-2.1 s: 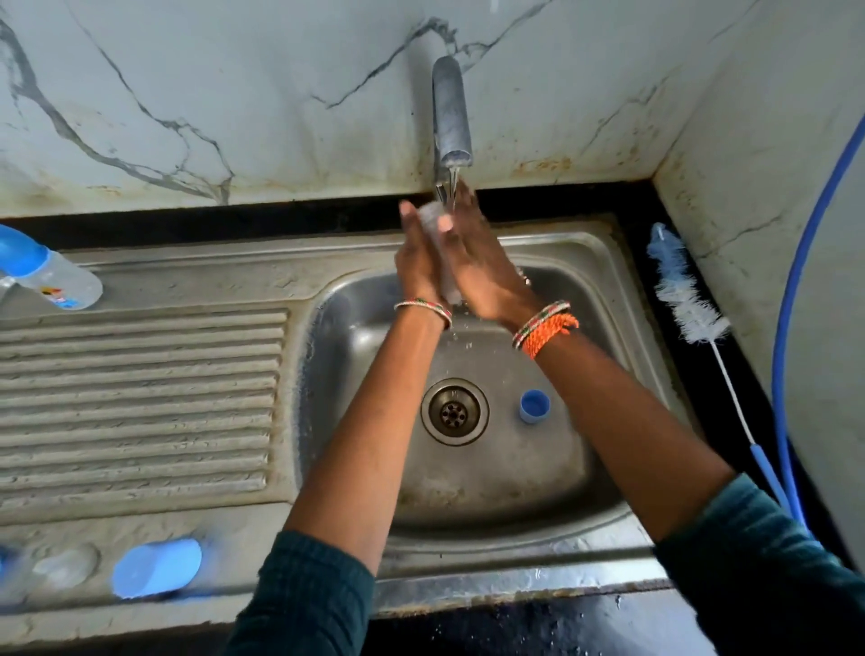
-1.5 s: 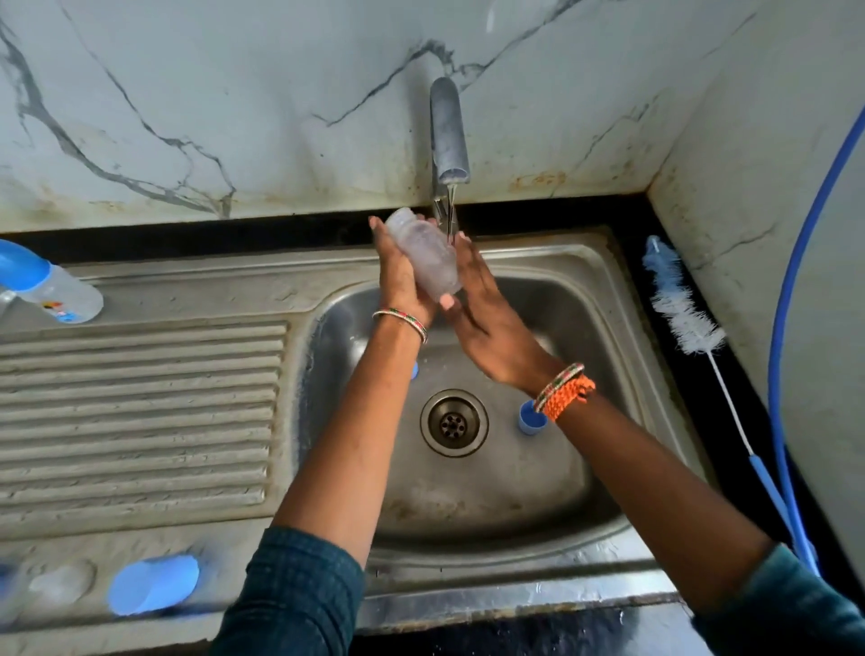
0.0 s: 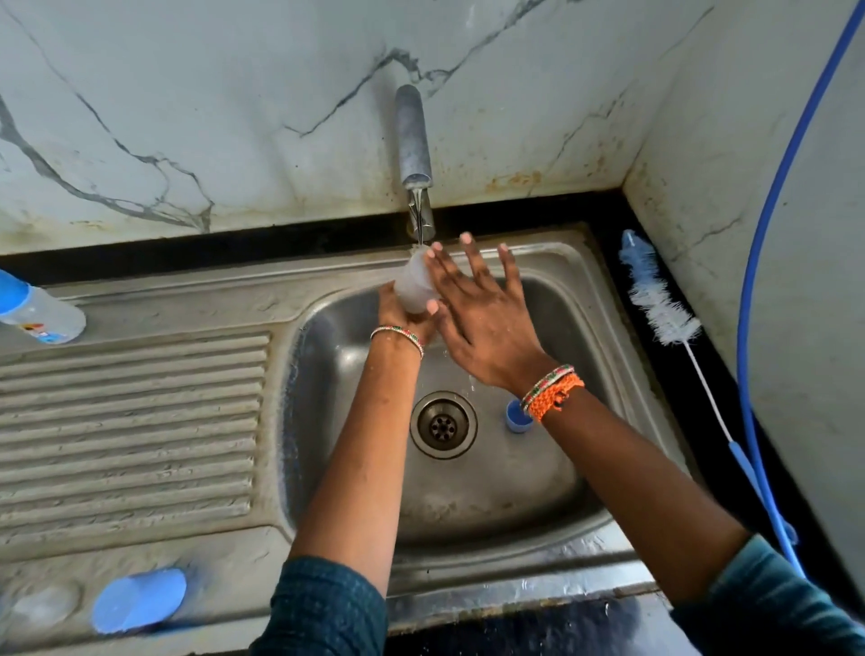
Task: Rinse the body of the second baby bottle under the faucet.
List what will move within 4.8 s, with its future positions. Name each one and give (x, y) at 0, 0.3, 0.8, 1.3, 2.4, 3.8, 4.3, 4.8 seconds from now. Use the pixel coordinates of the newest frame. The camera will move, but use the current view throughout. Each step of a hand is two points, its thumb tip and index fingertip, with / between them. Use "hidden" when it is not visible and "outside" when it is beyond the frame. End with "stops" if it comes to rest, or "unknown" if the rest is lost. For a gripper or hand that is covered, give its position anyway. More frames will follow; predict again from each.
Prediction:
translucent baby bottle body: (416, 280) (412, 272) (421, 282) (427, 290) (416, 293) (415, 278) (389, 313) (405, 290)
left hand: (403, 276)/(432, 279) (399, 270)/(424, 272) (370, 229)/(437, 250) (418, 223)/(440, 261) (405, 225)/(430, 247) (355, 310)/(373, 307) (364, 322)/(383, 324) (373, 274)/(402, 302)
right hand: (438, 301)/(434, 252) (442, 299)/(432, 248) (428, 326)/(422, 244) (423, 290)/(424, 258) (411, 233)/(418, 247) (400, 278)/(415, 260) (399, 274)/(407, 283) (417, 273)/(403, 291)

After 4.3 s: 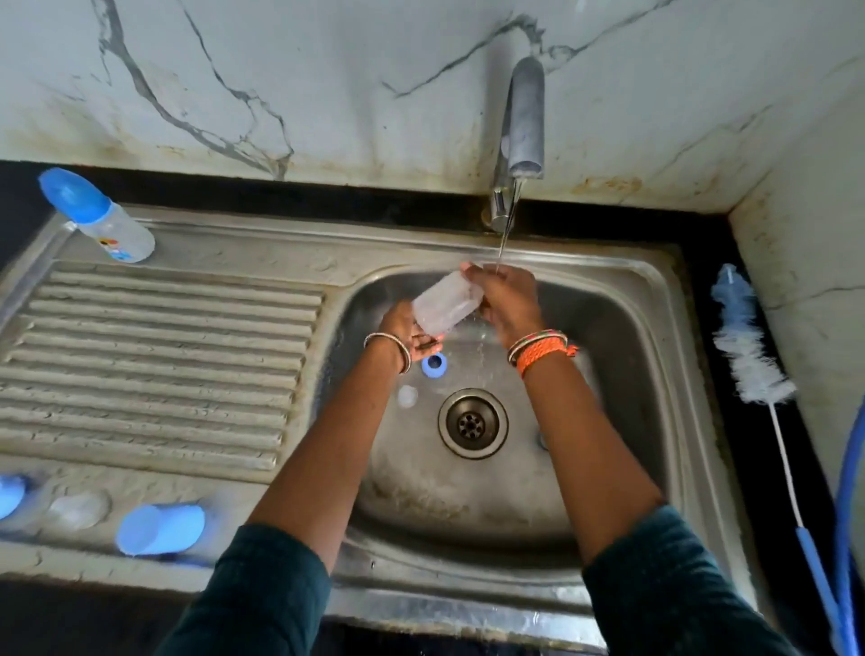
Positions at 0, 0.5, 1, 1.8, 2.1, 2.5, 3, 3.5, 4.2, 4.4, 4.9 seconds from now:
translucent baby bottle body: (447, 302) (471, 282) (459, 295) (463, 288) (483, 289) (479, 288) (490, 282) (493, 258) (479, 301) (498, 254) (469, 322)
left hand: (420, 305)/(438, 311) (443, 259)/(466, 295) (437, 279)/(439, 286) (438, 291)/(470, 300) (471, 285)/(492, 301) (412, 306)/(444, 311) (424, 307)/(457, 314) (444, 262)/(469, 270) (454, 335)/(467, 338) (429, 336)/(449, 336) (450, 302)/(455, 301)
right hand: (469, 264)/(474, 275) (486, 266)/(467, 281) (486, 255)/(481, 271) (454, 263)/(471, 238) (465, 268)/(486, 252) (465, 262)/(486, 268) (480, 259)/(502, 260) (493, 259)/(473, 262) (472, 263)/(494, 242) (492, 226)/(509, 208) (498, 287)/(491, 297)

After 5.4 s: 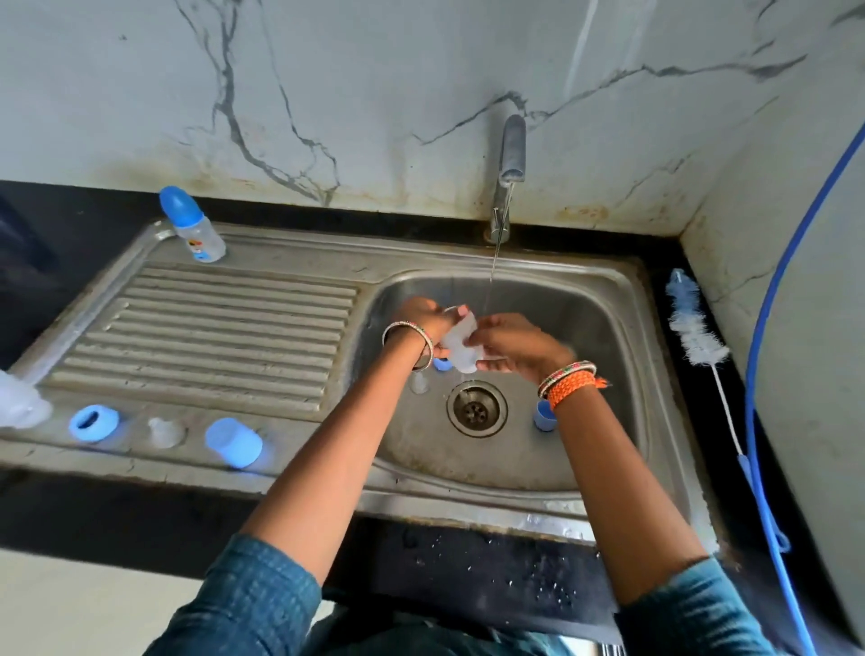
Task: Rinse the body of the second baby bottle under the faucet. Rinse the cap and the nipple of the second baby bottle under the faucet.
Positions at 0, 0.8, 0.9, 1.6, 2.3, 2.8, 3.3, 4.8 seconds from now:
translucent baby bottle body: (461, 342) outside outside outside outside outside outside hidden
blue bottle screw ring: (442, 363) (442, 363) (442, 363) (442, 363) (442, 363) (442, 363) (442, 363) (495, 262)
left hand: (469, 307)/(456, 322) (27, 295)/(43, 305) (18, 301)/(30, 308) (6, 298)/(21, 318) (26, 309)/(34, 311) (30, 308)/(37, 308) (13, 215)/(35, 215) (486, 260)/(494, 256)
right hand: (466, 343)/(465, 337) (30, 304)/(63, 309) (18, 309)/(47, 309) (20, 306)/(53, 315) (39, 306)/(54, 309) (36, 304)/(62, 303) (105, 259)/(111, 261) (497, 243)/(493, 254)

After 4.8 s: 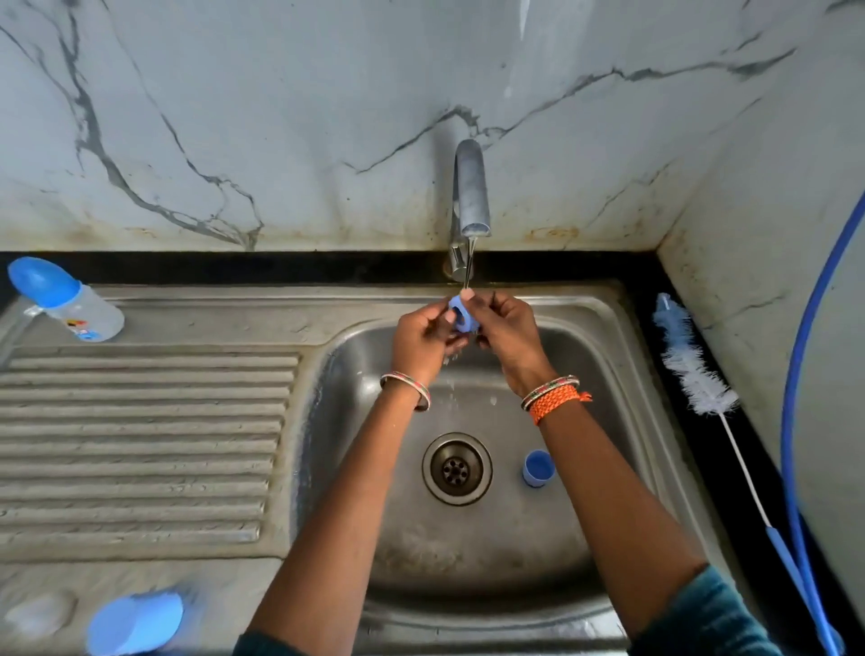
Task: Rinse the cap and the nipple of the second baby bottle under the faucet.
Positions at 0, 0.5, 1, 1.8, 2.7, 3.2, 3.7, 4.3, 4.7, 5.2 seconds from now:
left hand: (451, 313)/(460, 305) (458, 313)/(465, 305) (440, 306)/(446, 309) (458, 316)/(462, 302) (447, 303)/(453, 319) (447, 310)/(454, 295) (438, 316)/(451, 301) (451, 336)/(466, 313) (463, 310)/(480, 315) (446, 316)/(452, 311)
right hand: (462, 295)/(459, 310) (461, 284)/(462, 318) (455, 303)/(449, 308) (466, 278)/(464, 312) (463, 290)/(454, 306) (461, 334)/(454, 303) (499, 367)/(463, 314) (461, 337)/(458, 331) (476, 348)/(467, 305) (469, 299)/(452, 318)

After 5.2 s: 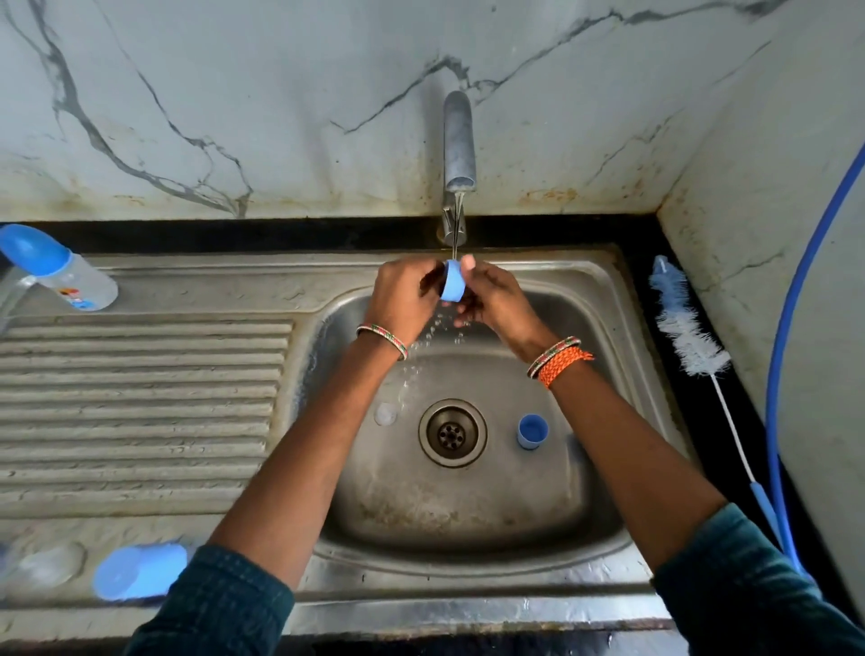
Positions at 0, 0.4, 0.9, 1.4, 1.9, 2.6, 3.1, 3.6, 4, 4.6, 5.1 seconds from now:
blue bottle screw ring: (453, 280) (449, 279) (462, 285) (459, 277) (456, 269) (449, 251) (449, 261) (460, 258) (451, 256) (437, 304) (451, 276)
left hand: (437, 279)/(443, 275) (442, 287)/(442, 309) (445, 282)/(450, 266) (448, 279)/(458, 292) (436, 257)/(449, 228) (446, 264)/(447, 288) (436, 256)/(428, 275) (447, 254)/(437, 272) (442, 269)/(441, 293) (402, 297)/(418, 295) (412, 320)/(430, 322)
right hand: (460, 261)/(443, 281) (456, 257)/(449, 270) (466, 256)/(464, 291) (444, 252)/(455, 259) (461, 209)/(450, 240) (458, 232)/(456, 251) (454, 242)/(437, 243) (465, 225)/(452, 273) (453, 263)/(448, 241) (436, 307)/(429, 294) (456, 283)/(452, 273)

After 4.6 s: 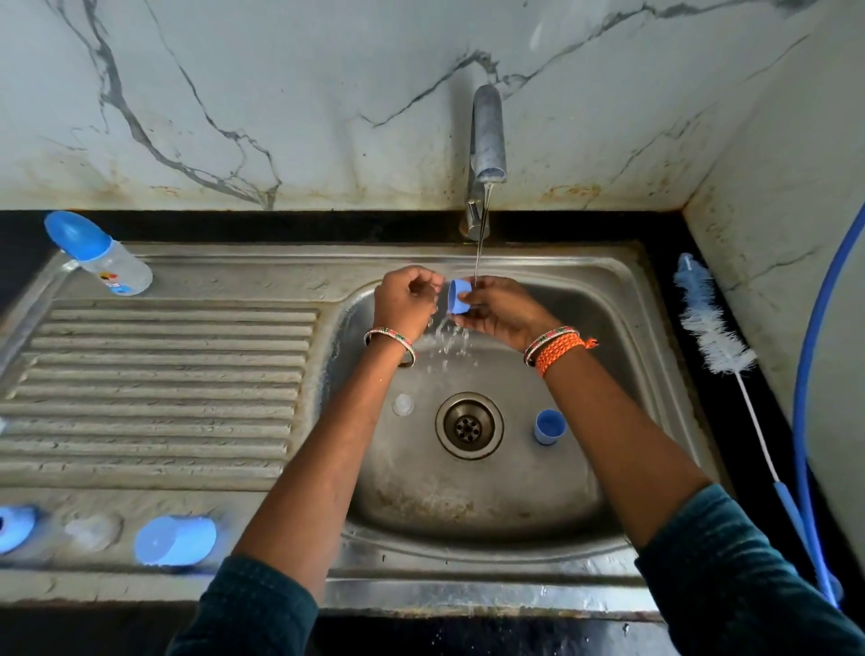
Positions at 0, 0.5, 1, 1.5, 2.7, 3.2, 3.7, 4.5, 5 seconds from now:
blue bottle screw ring: (459, 296) (474, 269) (446, 397) (153, 410) (48, 444) stops
clear silicone bottle nipple: (403, 403) (403, 403) (403, 403) (403, 403) (403, 403) (412, 390) (476, 293) (465, 271) (465, 271)
left hand: (426, 288)/(442, 286) (434, 311)/(452, 312) (370, 373)/(391, 357) (14, 407)/(43, 381) (354, 361)/(366, 360) (378, 372)/(385, 371) (470, 293)/(475, 283) (450, 258)/(460, 297) (459, 285)/(461, 287)
right hand: (459, 298)/(452, 286) (480, 275)/(475, 265) (434, 395)/(448, 374) (148, 435)/(138, 373) (428, 392)/(416, 383) (403, 397)/(407, 384) (462, 302)/(470, 303) (463, 255)/(459, 274) (461, 274)/(454, 283)

